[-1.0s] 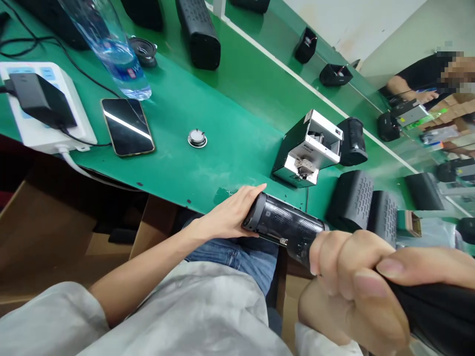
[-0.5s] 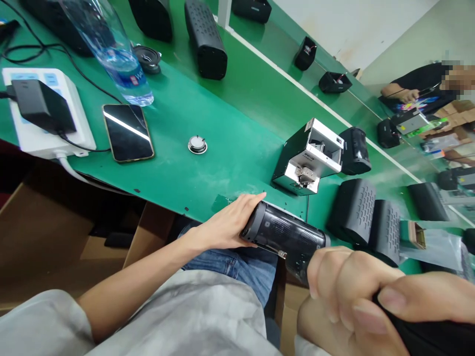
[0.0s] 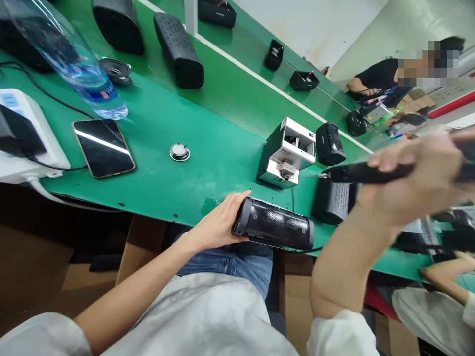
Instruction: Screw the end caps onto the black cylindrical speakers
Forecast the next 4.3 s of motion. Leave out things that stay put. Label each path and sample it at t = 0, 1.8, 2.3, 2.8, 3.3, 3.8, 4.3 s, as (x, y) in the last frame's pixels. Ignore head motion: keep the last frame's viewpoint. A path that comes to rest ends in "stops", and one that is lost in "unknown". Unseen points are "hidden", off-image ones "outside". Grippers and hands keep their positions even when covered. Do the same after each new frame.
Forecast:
black electric screwdriver: (412, 170) hidden (406, 276) (420, 178) (399, 128) (420, 196) (451, 297)

